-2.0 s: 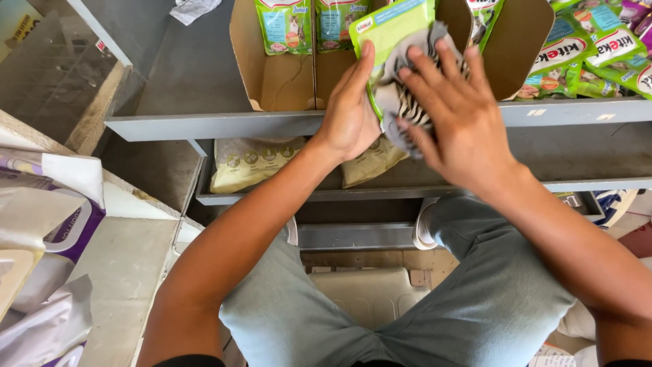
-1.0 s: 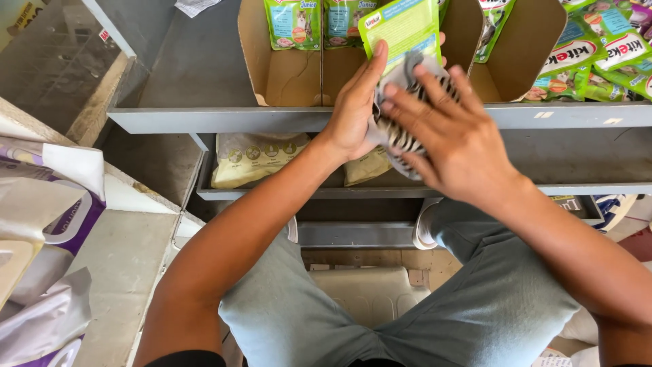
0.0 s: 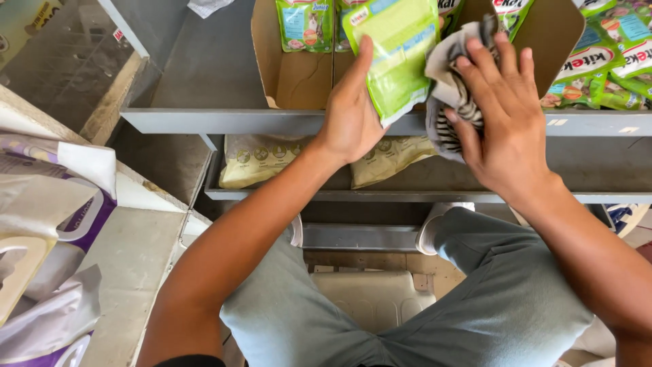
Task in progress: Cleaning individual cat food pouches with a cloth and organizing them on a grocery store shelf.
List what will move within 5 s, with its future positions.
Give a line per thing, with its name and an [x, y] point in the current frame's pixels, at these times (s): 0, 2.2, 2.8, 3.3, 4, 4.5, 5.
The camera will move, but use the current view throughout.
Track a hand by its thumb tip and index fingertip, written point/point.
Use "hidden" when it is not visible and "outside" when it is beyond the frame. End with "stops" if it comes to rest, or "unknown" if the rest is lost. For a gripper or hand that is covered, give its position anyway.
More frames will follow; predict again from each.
zebra-striped cleaning cloth: [456, 92] [526, 162] [498, 132] [495, 133] [536, 118] [455, 101] [460, 99]
green Kitekat cat food pouch: [397, 53] hidden [510, 30] [513, 23] stops
right hand: [444, 120]/[453, 69] [519, 188]/[524, 139] [479, 162]/[493, 101] [481, 163]/[495, 101] [503, 157]/[546, 93] [445, 129]/[477, 88] [447, 126]/[480, 91]

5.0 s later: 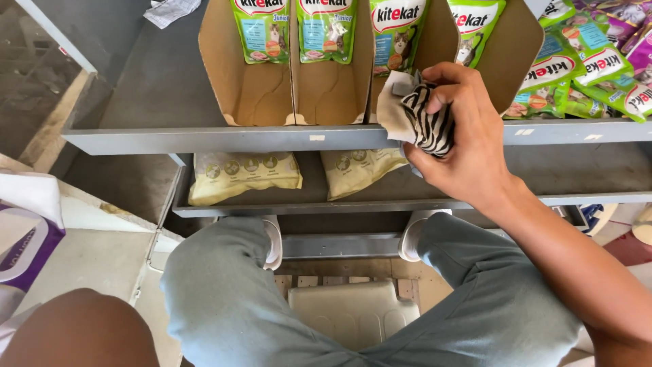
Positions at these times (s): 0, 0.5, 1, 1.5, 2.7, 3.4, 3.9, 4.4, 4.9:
zebra-striped cleaning cloth: [420, 115] [402, 110] [419, 111] [457, 140] [597, 235] [567, 162] [529, 38] [389, 92] [403, 82]
green Kitekat cat food pouch: [597, 57] [597, 57] [597, 57] [597, 57] [647, 63] outside [415, 35] [417, 28] [390, 29]
left hand: [171, 260]/[149, 235] [208, 222]/[204, 211] [184, 255]/[177, 240] [388, 289]/[401, 262] [629, 43]/outside [619, 6]/outside [398, 25]/[430, 16] [321, 30]/[409, 28] [312, 36]/[398, 20]
right hand: [411, 143]/[437, 108] [390, 123]/[422, 99] [404, 117]/[440, 97] [450, 161]/[472, 127] [523, 281]/[500, 263] [619, 121]/[576, 108] [522, 57]/outside [380, 123]/[384, 59] [383, 111]/[396, 46]

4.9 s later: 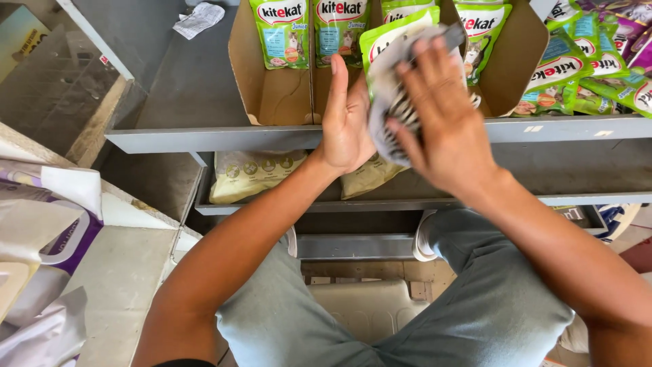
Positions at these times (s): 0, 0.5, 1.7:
green Kitekat cat food pouch: [397, 53] [390, 66] [420, 56]
left hand: [330, 64]/[403, 47] [339, 65]/[407, 55] [346, 72]/[408, 62]

